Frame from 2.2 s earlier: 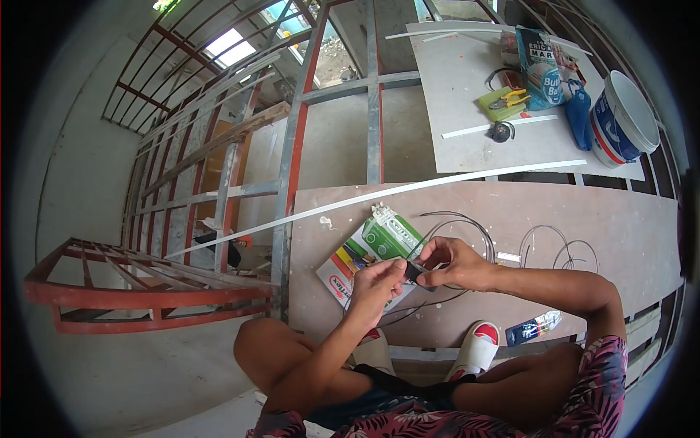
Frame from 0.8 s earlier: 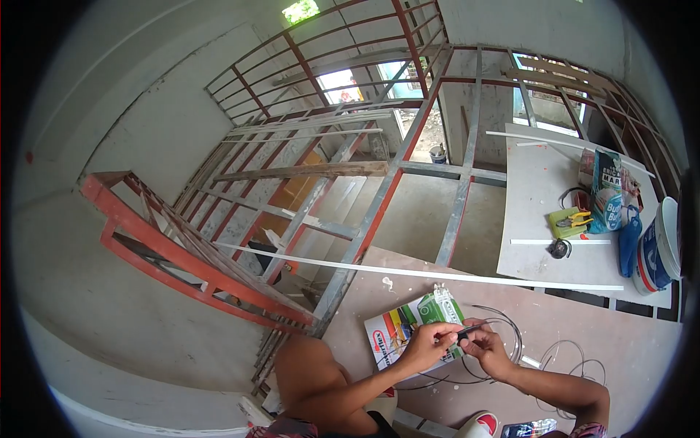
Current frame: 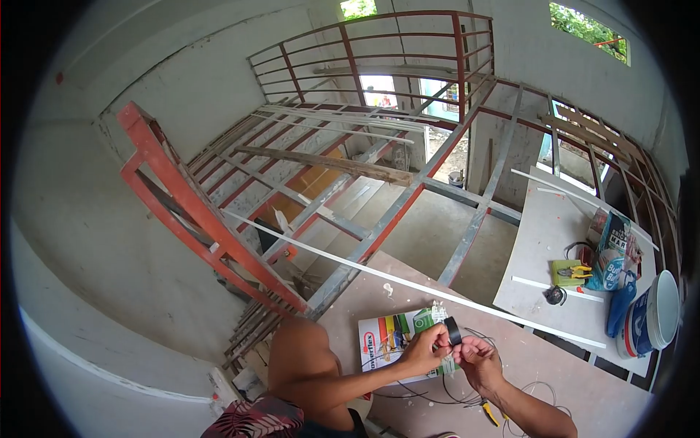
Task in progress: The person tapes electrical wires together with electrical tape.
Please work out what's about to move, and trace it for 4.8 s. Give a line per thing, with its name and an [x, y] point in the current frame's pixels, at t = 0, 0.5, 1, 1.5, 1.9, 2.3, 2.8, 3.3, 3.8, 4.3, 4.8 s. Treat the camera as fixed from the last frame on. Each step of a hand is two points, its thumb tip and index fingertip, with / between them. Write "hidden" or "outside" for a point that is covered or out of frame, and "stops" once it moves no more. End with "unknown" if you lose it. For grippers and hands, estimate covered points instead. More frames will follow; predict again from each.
black electrical tape roll: [453, 331] [458, 332] [449, 339] [441, 346] [446, 362] [479, 354] [491, 349] [532, 364] [528, 374] stops
thin black electrical wires: [459, 367] [460, 369] [457, 371] [458, 374] [451, 372] [466, 380] [478, 380] [483, 365] [489, 365] [486, 370] [467, 371]
left hand: [447, 349]/[443, 342] [452, 335]/[456, 319] [441, 329]/[439, 329] [439, 331]/[436, 330] [438, 323]/[435, 332] [447, 331]/[451, 348] [452, 344]/[455, 346] [439, 337]/[449, 340] [438, 337]/[445, 334] [438, 333]/[443, 323] [407, 337]/[408, 319]
right hand: [467, 341]/[466, 345] [455, 338]/[452, 336] [436, 344]/[436, 330] [434, 346]/[429, 343] [446, 378]/[442, 361] [474, 361]/[475, 344] [483, 357]/[489, 339] [521, 374]/[532, 361] [474, 409]/[472, 403] [477, 404]/[477, 394] [500, 354]/[497, 356]

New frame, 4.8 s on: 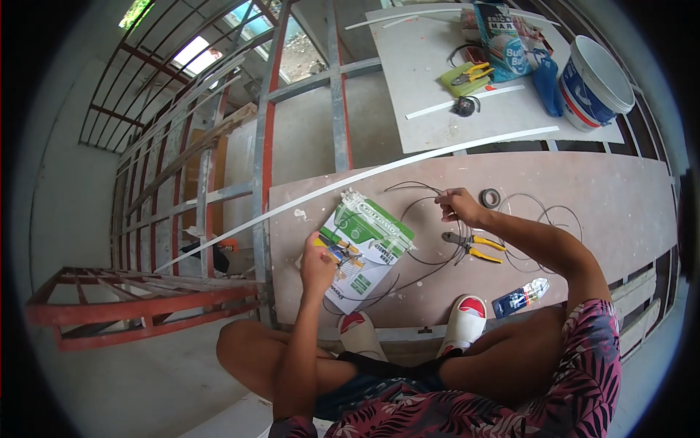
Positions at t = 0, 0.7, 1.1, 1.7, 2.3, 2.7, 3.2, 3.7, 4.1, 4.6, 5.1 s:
thin black electrical wires: [416, 241] [382, 247] [327, 239] [303, 221] [315, 207] [330, 190] [336, 208] [353, 246] [390, 273] [406, 248] [315, 193]
left hand: [330, 252]/[317, 236] [326, 189]/[334, 181] [206, 172]/[219, 150] [154, 211]/[158, 188] [215, 195]/[224, 164] [199, 193]/[202, 169] [204, 195]/[208, 174] [272, 235]/[277, 215] [342, 291]/[350, 284] [347, 258]/[353, 250] [117, 226]/[113, 206]
right hand: [439, 200]/[438, 204] [404, 294]/[403, 283] [394, 248]/[386, 243] [426, 201]/[423, 198] [401, 165]/[398, 168] [420, 139]/[407, 139] [418, 185]/[402, 183] [412, 231]/[396, 221] [436, 313]/[420, 308] [407, 280]/[403, 279] [413, 255]/[414, 255]

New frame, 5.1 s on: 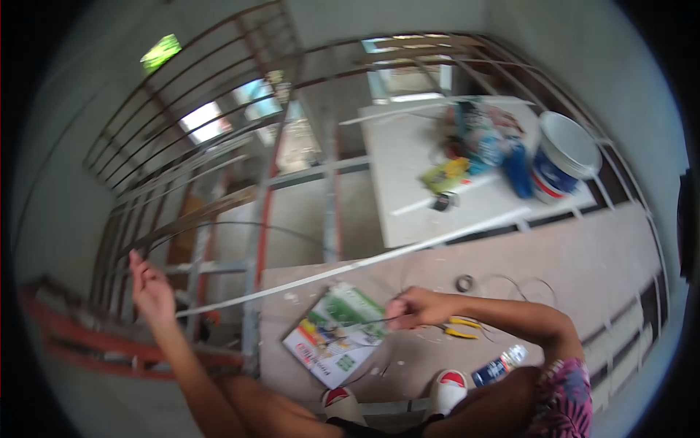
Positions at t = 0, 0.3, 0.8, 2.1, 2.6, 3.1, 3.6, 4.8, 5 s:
thin black electrical wires: [317, 279] [289, 287] [290, 341] [308, 340] [330, 339] [337, 338] [328, 280] [337, 251] [340, 238]
left hand: [135, 269]/[133, 250] [153, 278]/[155, 269] [212, 254]/[217, 268] [290, 247]/[310, 243] [314, 250]/[337, 271] [315, 239]/[337, 250] [213, 237]/[223, 230] [163, 259]/[165, 258] [154, 265]/[157, 263]
right hand: [393, 329]/[393, 329] [420, 278]/[416, 286] [391, 348]/[378, 298] [319, 293]/[318, 310] [345, 274]/[352, 289] [351, 280]/[357, 287] [350, 281]/[349, 275] [434, 223]/[441, 223] [501, 198]/[506, 199]

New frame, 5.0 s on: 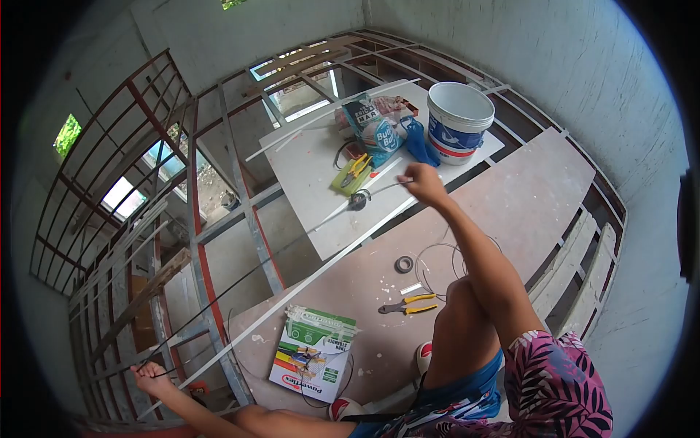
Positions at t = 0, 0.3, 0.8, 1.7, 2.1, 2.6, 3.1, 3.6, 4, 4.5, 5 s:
thin black electrical wires: [271, 268] [276, 264] [261, 264] [267, 281] [247, 292] [230, 302] [217, 310] [316, 332] [345, 309] [354, 300] [343, 301]
left hand: [131, 351]/[132, 348] [131, 360]/[133, 356] [131, 356]/[132, 350] [128, 353]/[131, 346] [129, 351]/[133, 346] [128, 353]/[132, 347] [129, 348]/[134, 344] [266, 337]/[261, 324] [258, 366]/[247, 352] [303, 330]/[311, 341] [302, 329]/[310, 330]
right hand: [400, 181]/[406, 181] [423, 185]/[431, 186] [415, 188]/[423, 190] [409, 192]/[418, 194] [409, 192]/[418, 194] [409, 192]/[418, 195] [403, 208]/[411, 208] [332, 344]/[315, 333] [360, 289]/[356, 290] [391, 280]/[392, 284] [410, 267]/[407, 261]

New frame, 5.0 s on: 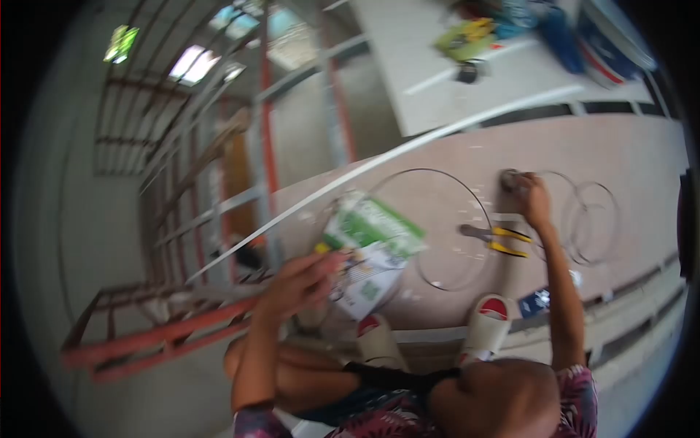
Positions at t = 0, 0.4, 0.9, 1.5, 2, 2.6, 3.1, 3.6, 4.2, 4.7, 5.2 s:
black electrical tape roll: [511, 180] [485, 181] [459, 205] [451, 231] [426, 271] [423, 275] [422, 262] [419, 268] [424, 269] [431, 274] [438, 280]
thin black electrical wires: [405, 230] [389, 266] [401, 262] [407, 263] [401, 261] [393, 266] [400, 262] [398, 263] [398, 264] [399, 266] [404, 264]
left hand: [323, 265]/[341, 259] [375, 243]/[392, 244] [410, 251]/[416, 265] [405, 283]/[414, 284] [395, 270]/[399, 265] [398, 272]/[395, 269] [397, 271]/[396, 263] [403, 276]/[407, 255] [405, 279]/[408, 256] [402, 264]/[414, 265] [418, 271]/[422, 271]
right hand: [518, 194]/[518, 182] [493, 188]/[482, 190] [464, 207]/[456, 207] [437, 237]/[444, 238] [428, 279]/[426, 283] [416, 292]/[422, 280] [424, 272]/[428, 274] [423, 279]/[424, 278] [425, 280]/[431, 278] [429, 289]/[432, 273] [429, 296]/[427, 271]

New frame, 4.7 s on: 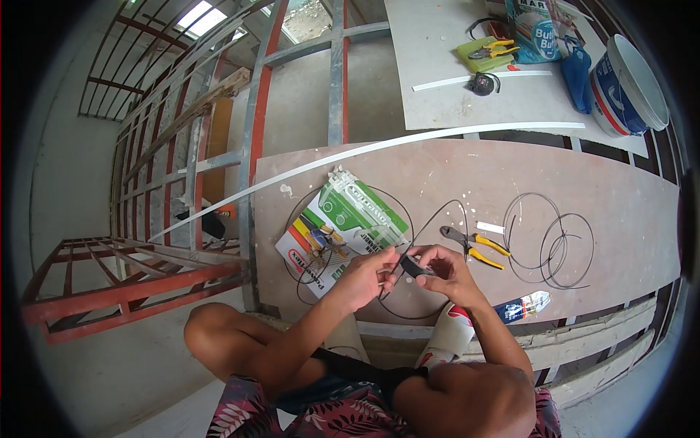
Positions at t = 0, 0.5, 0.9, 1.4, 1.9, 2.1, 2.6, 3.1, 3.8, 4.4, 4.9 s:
black electrical tape roll: [416, 268] [420, 275] [419, 269] [415, 255] [410, 256] [416, 249] [401, 251] [417, 264] [369, 353] [447, 260] [445, 265]
thin black electrical wires: [388, 254] [393, 253] [394, 250] [397, 255] [389, 244] [387, 247] [378, 250] [388, 257] [372, 254] [387, 260] [391, 254]
left hand: [392, 252]/[403, 255] [406, 263]/[409, 263] [401, 262]/[392, 246] [408, 274]/[391, 259] [390, 254]/[380, 256] [404, 271]/[402, 273] [387, 252]/[400, 233] [407, 257]/[410, 263] [384, 235]/[386, 238] [396, 258]/[392, 243] [395, 252]/[401, 251]
right hand: [418, 281]/[423, 266] [415, 290]/[416, 264] [433, 277]/[420, 266] [419, 273]/[426, 262] [418, 289]/[418, 272] [420, 265]/[428, 243] [401, 268]/[401, 242] [406, 271]/[407, 260] [382, 373]/[367, 345] [435, 271]/[438, 252] [436, 278]/[435, 256]

